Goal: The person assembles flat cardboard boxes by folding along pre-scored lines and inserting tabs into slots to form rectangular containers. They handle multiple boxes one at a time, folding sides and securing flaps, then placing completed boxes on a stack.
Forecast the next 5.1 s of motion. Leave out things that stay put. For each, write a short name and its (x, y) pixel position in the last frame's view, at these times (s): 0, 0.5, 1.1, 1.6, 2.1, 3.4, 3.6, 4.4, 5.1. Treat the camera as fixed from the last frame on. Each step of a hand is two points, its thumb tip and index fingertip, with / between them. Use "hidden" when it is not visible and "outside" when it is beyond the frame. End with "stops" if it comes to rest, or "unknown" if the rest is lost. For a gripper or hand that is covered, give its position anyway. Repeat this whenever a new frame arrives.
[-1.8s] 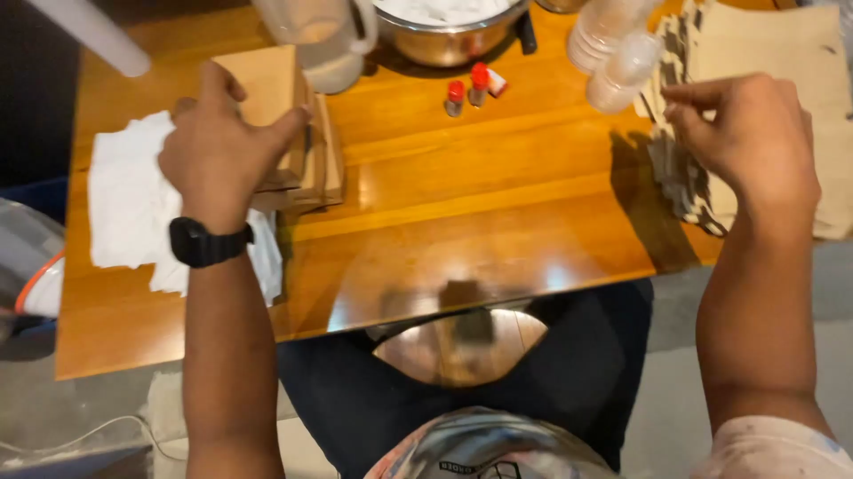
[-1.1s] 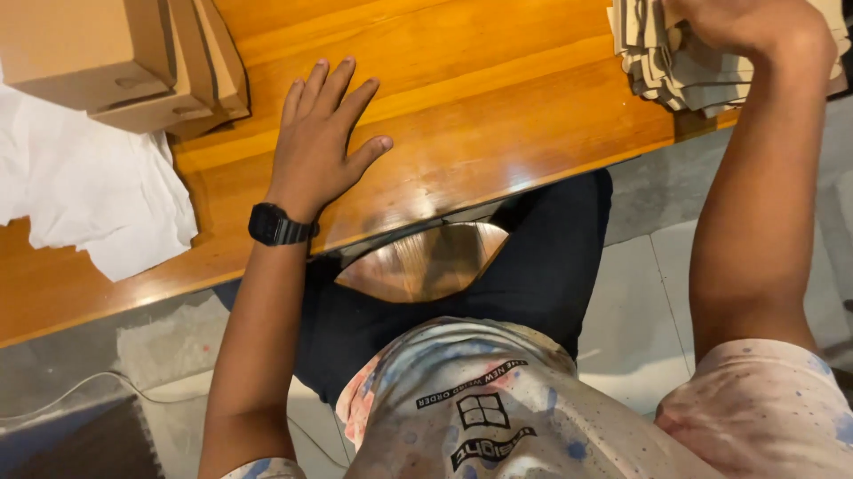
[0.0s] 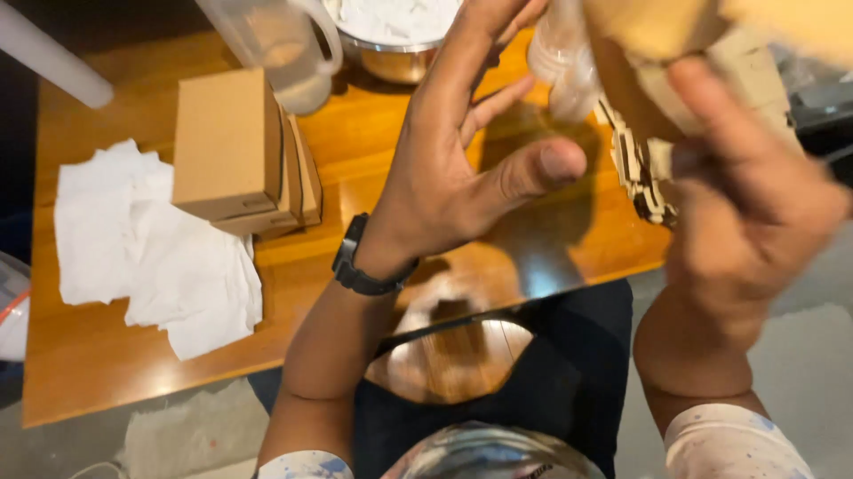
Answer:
flat cardboard box blank: (680, 47) outside outside outside outside outside outside outside outside
left hand: (565, 160)/outside outside (490, 69)/outside outside (447, 1)/outside outside outside outside outside
right hand: (677, 165)/(696, 66) outside outside outside outside outside outside/(505, 6) outside/(502, 9) outside/(484, 8)

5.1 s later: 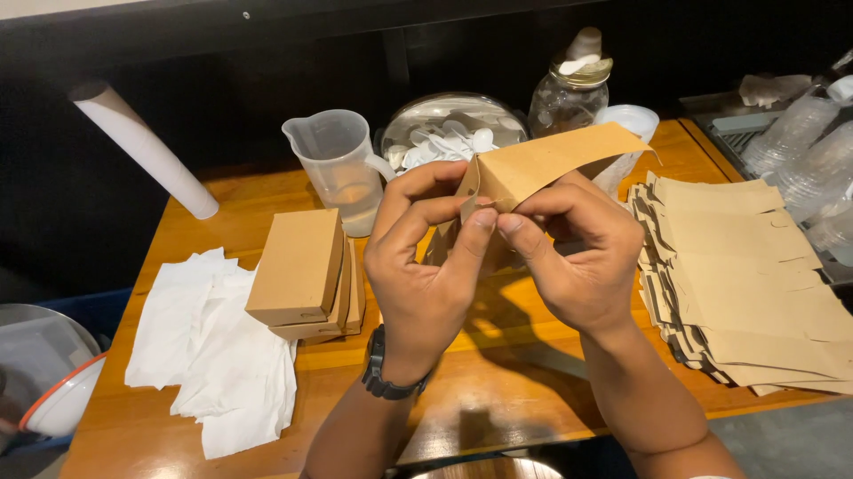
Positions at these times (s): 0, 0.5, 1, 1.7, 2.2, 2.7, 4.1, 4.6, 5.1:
flat cardboard box blank: (540, 170) (550, 176) (565, 170) (593, 173) (618, 179) stops
left hand: (483, 208)/(484, 203) (482, 214)/(478, 214) (494, 212)/(496, 187) (504, 224)/(503, 201) (522, 231)/(503, 207) (517, 226)/(510, 210) stops
right hand: (507, 214)/(515, 221) (515, 214)/(518, 233) (517, 202)/(514, 198) (523, 214)/(527, 218) (524, 213)/(546, 201) (531, 207)/(535, 209) stops

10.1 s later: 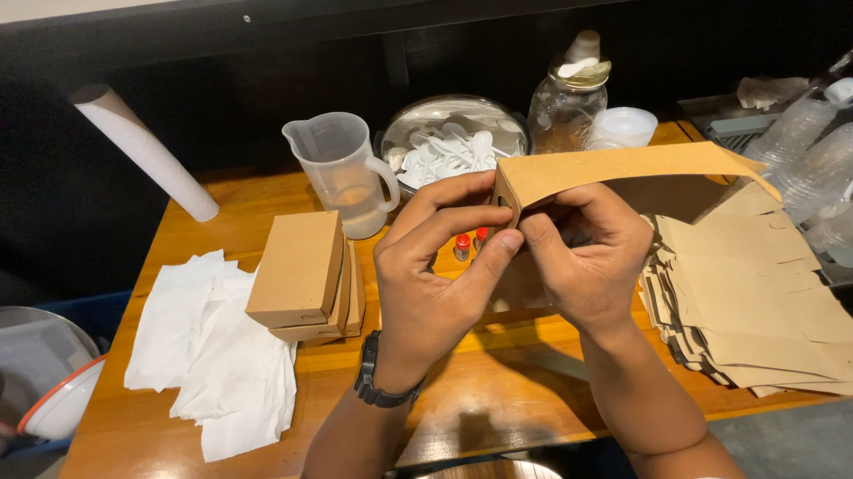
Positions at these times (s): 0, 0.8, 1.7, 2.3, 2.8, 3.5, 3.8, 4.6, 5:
flat cardboard box blank: (613, 176) (613, 175) (507, 207) (492, 202) (484, 213) (472, 201) (529, 227) (703, 277) (672, 358)
flat cardboard box blank: (744, 279) (744, 279) (744, 279) (744, 279) (744, 279) (744, 279) (744, 279) (744, 279) outside
bunch of flat cardboard blanks: (733, 289) (733, 289) (733, 289) (733, 289) (733, 289) (733, 289) (733, 289) outside outside
left hand: (514, 229)/(509, 213) (513, 231)/(505, 211) (426, 200)/(432, 165) (491, 218)/(479, 198) (467, 205)/(466, 216) (476, 227)/(474, 229) (533, 244)/(506, 254) (688, 234)/(678, 237) (705, 275)/(738, 290)
right hand: (533, 209)/(535, 208) (530, 210)/(534, 212) (617, 129)/(634, 95) (570, 180)/(582, 171) (557, 190)/(546, 163) (501, 285)/(509, 165) (776, 273)/(787, 253) (809, 353)/(777, 324) outside

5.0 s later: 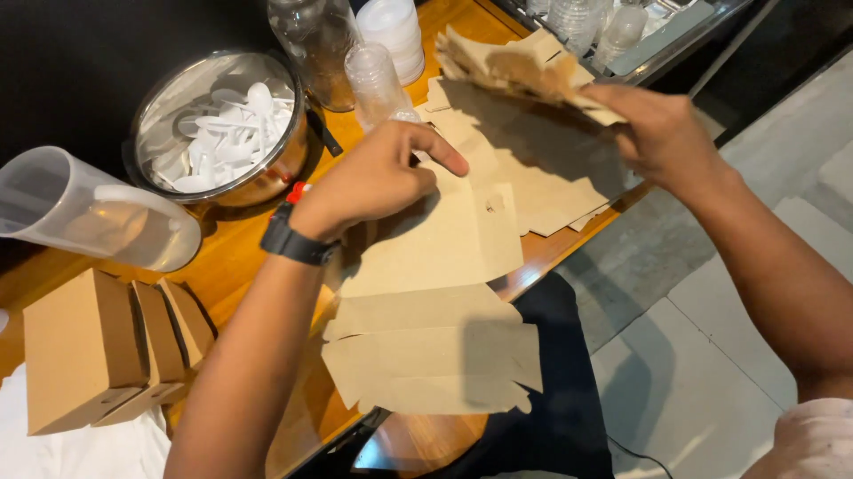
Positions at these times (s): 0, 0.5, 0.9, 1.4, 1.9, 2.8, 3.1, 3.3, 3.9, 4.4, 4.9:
flat cardboard box blank: (426, 273) (547, 135) hidden hidden hidden hidden hidden hidden hidden hidden hidden
flat cardboard box blank: (526, 60) (539, 86) (548, 106) (502, 101) (506, 108) (497, 107) (516, 106) (547, 71) outside (47, 251) outside
bunch of flat cardboard blanks: (526, 73) (530, 101) (533, 116) (477, 156) stops
left hand: (420, 181)/(461, 177) (494, 56)/(513, 47) (458, 216)/(455, 216) (371, 280)/(371, 282) (363, 280)/(363, 281) (354, 285)/(356, 286) (357, 285)/(360, 285) (344, 282)/(352, 282) outside (15, 337)/outside outside

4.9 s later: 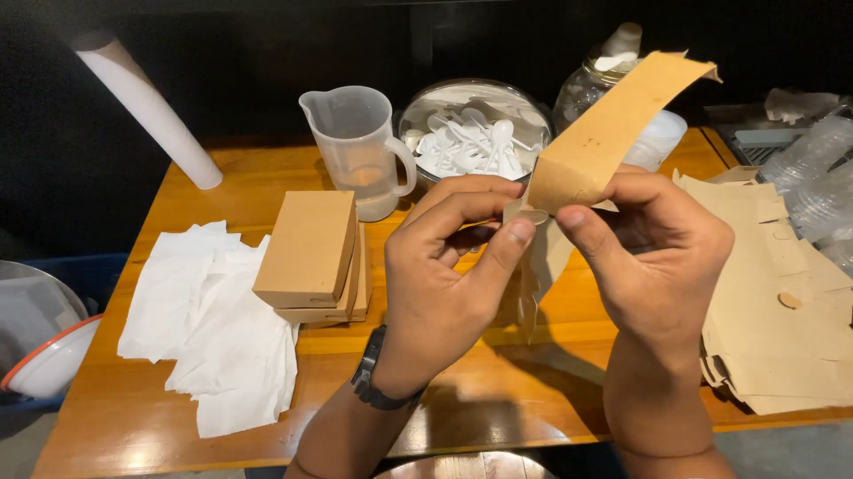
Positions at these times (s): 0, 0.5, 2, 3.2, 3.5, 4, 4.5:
flat cardboard box blank: (580, 160) (583, 158) (621, 188) (573, 176) (549, 205) (569, 213) (511, 186)
left hand: (524, 220)/(523, 212) (528, 210)/(525, 206) (551, 244)/(532, 221) (547, 238)/(542, 165) (503, 209)/(504, 156) (447, 209)/(468, 158) (512, 203)/(508, 199)
right hand: (564, 211)/(583, 193) (541, 221)/(556, 220) (554, 236)/(545, 213) (547, 200)/(564, 187) (591, 193)/(571, 182) (676, 132)/(696, 99) (568, 197)/(562, 193)

